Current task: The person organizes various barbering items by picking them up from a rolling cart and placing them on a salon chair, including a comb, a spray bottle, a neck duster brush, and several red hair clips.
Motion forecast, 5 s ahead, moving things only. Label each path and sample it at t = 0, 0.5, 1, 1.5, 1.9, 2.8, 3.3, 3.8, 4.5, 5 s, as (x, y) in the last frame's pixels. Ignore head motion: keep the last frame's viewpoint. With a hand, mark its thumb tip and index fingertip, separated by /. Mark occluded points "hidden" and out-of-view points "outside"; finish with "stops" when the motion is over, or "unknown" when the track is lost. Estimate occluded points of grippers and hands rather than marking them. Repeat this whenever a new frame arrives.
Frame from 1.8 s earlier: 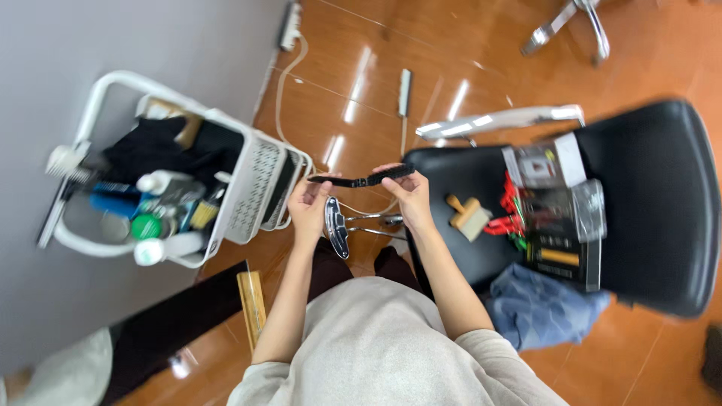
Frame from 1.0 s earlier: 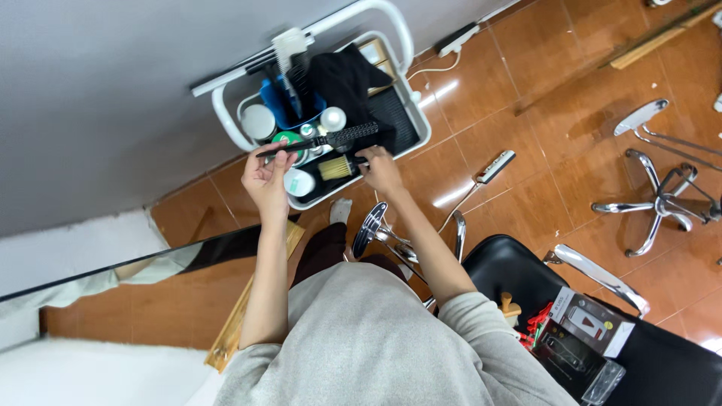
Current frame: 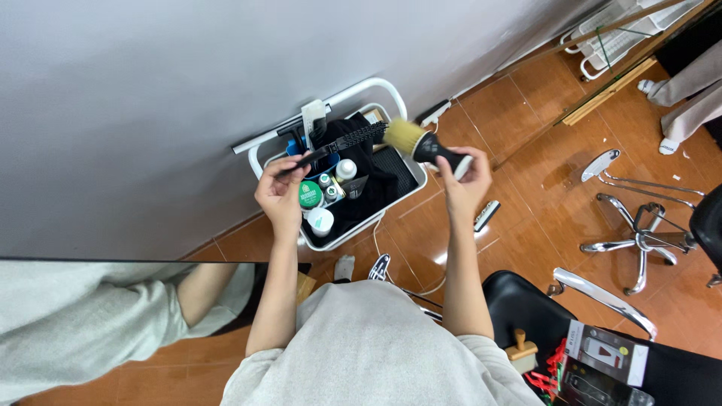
black folding comb: (333, 148) (334, 151) (333, 152) (335, 151) (330, 149) (332, 123) (349, 151) (341, 157) (337, 163) (356, 167)
black-handled neck duster brush: (424, 147) (394, 163) (420, 151) (402, 154) (392, 152) (332, 190) (404, 148) (408, 151) (365, 211) (367, 221)
left hand: (301, 167)/(296, 164) (313, 172)/(307, 170) (311, 176)/(306, 170) (316, 174)/(311, 170) (311, 170)/(305, 168) (305, 166)/(315, 161) (319, 173)/(311, 174) (316, 179)/(310, 182) (311, 191)/(303, 192) (319, 190)/(311, 190)
right hand: (436, 162)/(452, 154) (407, 187)/(427, 184) (416, 183)/(437, 179) (401, 188)/(420, 183) (400, 189)/(419, 180) (355, 212)/(368, 206) (416, 177)/(436, 176) (417, 173)/(436, 166) (380, 197)/(382, 190) (388, 166)/(391, 143)

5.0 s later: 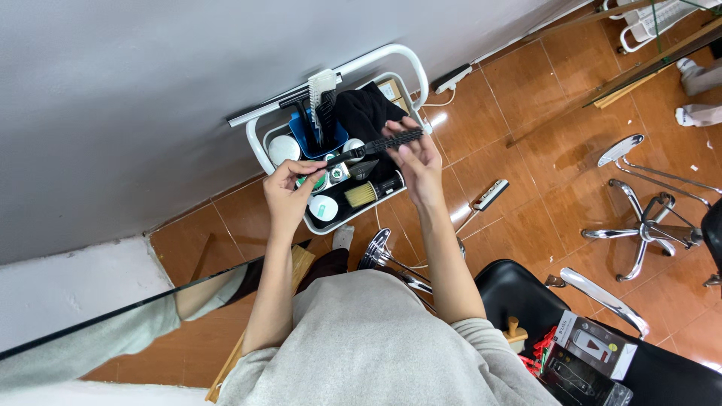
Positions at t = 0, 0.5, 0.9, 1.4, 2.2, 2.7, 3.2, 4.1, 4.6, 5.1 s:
black folding comb: (363, 151) (357, 162) (335, 165) (336, 123) (331, 138) stops
red hair clip: hidden hidden hidden hidden (512, 361) (512, 361) (512, 361) (528, 355) (549, 352) (566, 361)
left hand: (321, 172)/(313, 172) (325, 173)/(322, 166) (328, 167)/(325, 152) (340, 147)/(326, 121) (450, 207)/(456, 200) (548, 341)/(553, 337) (561, 386)/(567, 384) (544, 365)/(547, 360) (575, 370)/(578, 364) (565, 370)/(572, 366)
right hand: (398, 151)/(403, 124) (371, 166)/(373, 145) (336, 174)/(332, 150) (346, 131)/(341, 110) (455, 220)/(461, 208) (530, 341)/(537, 334) (528, 370)/(532, 365) (528, 361)/(526, 357) (551, 366)/(558, 363) (595, 387)/(608, 370)

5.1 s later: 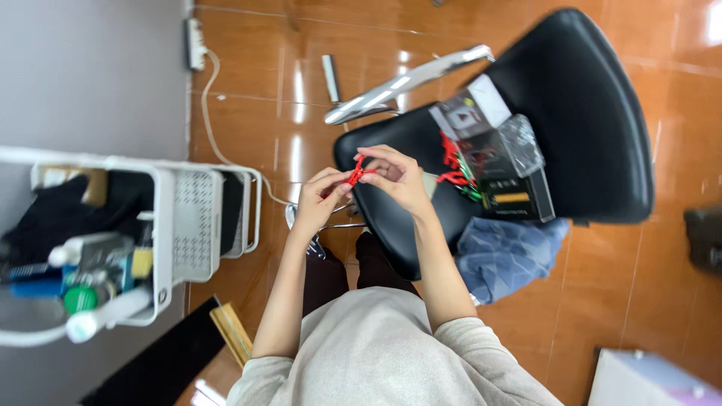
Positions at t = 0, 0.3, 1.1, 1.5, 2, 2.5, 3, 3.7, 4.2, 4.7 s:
red hair clip: (357, 173) (277, 190) (160, 249) (165, 222) (173, 175) (191, 178) (182, 178) (186, 204) stops
left hand: (349, 186)/(353, 173) (258, 211)/(263, 200) (139, 270)/(130, 261) (146, 237)/(135, 230) (160, 181)/(146, 178) (183, 182)/(170, 181) (172, 185)/(159, 181) (248, 217)/(246, 207) (346, 183)/(344, 170) (360, 127)/(346, 106)
right hand: (365, 176)/(360, 149) (265, 212)/(249, 181) (114, 282)/(88, 265) (125, 245)/(98, 231) (143, 178)/(120, 174) (161, 178)/(145, 178) (160, 187)/(128, 178) (272, 230)/(270, 203) (461, 259)/(492, 262) (487, 275)/(509, 282)

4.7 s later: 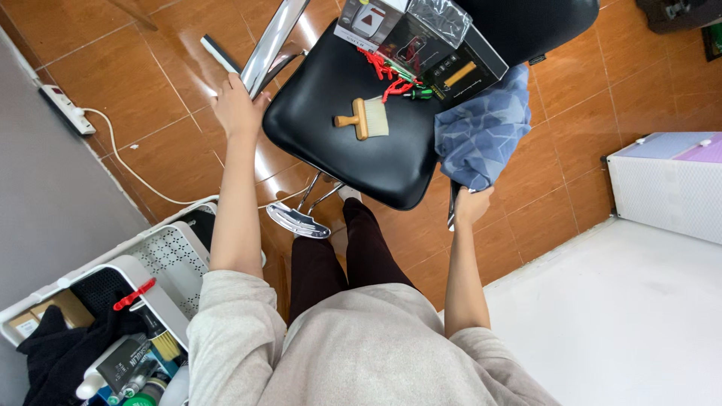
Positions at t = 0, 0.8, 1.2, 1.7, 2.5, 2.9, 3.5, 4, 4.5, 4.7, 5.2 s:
red hair clip: (394, 88) (394, 88) (394, 88) (394, 88) (394, 88) (394, 88) (394, 88) (399, 128) (408, 147) (382, 187) (217, 290)
black salon chair: (395, 79) (395, 79) (395, 79) (392, 111) (380, 107) stops
left hand: (265, 96)/(236, 79) (264, 129)/(240, 122) (283, 171)/(259, 167) (294, 181)/(275, 185) (342, 207)/(319, 202) (412, 166)/(409, 153) (395, 142)/(390, 125) (407, 141)/(400, 133) (427, 178)/(417, 164) (405, 229)/(394, 215) (216, 386)/(191, 393)
right hand: (466, 184)/(490, 180) (475, 183)/(490, 180) (492, 172)/(508, 167) (498, 158)/(510, 152) (487, 181)/(512, 156) (419, 146)/(420, 136) (395, 121)/(400, 116) (406, 144)/(404, 147) (428, 179)/(426, 161) (413, 203)/(402, 170) (232, 320)/(200, 297)

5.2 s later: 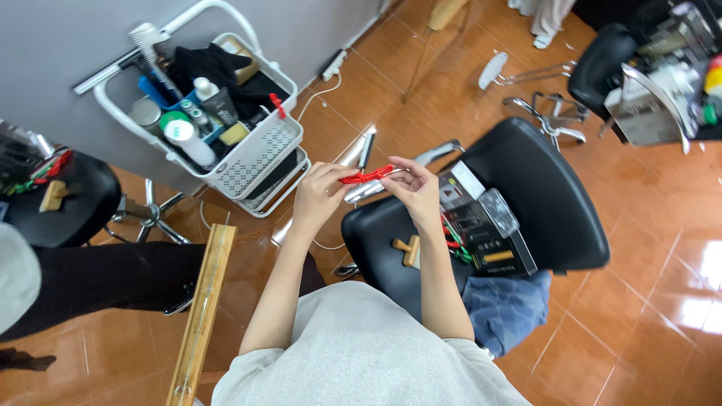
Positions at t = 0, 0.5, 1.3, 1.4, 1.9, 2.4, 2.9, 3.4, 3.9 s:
red hair clip: (368, 176) (299, 131) (293, 122) (291, 125) (290, 132) (285, 123) (279, 119) stops
red hair clip: (455, 239) (455, 239) (455, 239) (455, 239) (455, 239) (455, 239) (455, 239) (455, 239) (436, 252)
left hand: (353, 186)/(355, 171) (277, 122)/(273, 107) (276, 115)/(265, 99) (276, 113)/(267, 101) (278, 115)/(271, 109) (280, 116)/(266, 97) (368, 179)/(371, 166) (446, 260)/(453, 252) (447, 268)/(451, 259)
right hand: (386, 181)/(392, 159) (294, 120)/(298, 98) (283, 89)/(271, 81) (284, 94)/(272, 86) (282, 101)/(270, 96) (278, 106)/(271, 91) (369, 176)/(374, 162) (451, 267)/(456, 263) (447, 256)/(451, 254)

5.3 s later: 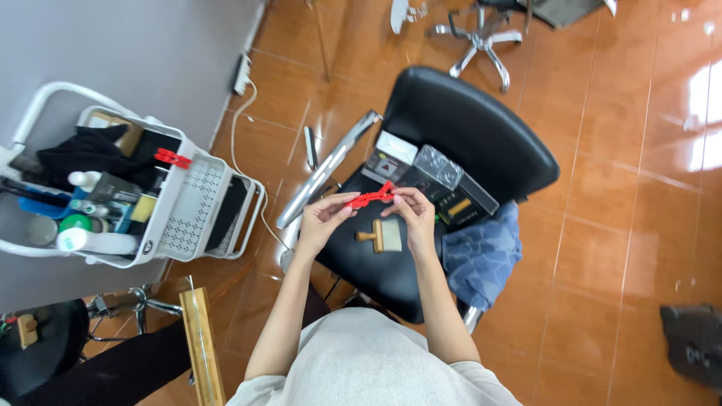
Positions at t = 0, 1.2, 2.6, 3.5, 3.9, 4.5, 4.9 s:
red hair clip: (372, 196) (176, 143) (181, 138) (173, 157) stops
left hand: (349, 209)/(355, 196) (145, 149)/(138, 137) (161, 129)/(145, 124) (142, 135)/(115, 117) (225, 157)/(219, 138) (385, 208)/(389, 193) (410, 221)/(411, 208)
right hand: (395, 199)/(393, 193) (147, 135)/(133, 109) (154, 119)/(144, 120) (158, 132)/(146, 108) (261, 163)/(262, 145) (411, 222)/(417, 213) (426, 213)/(428, 206)

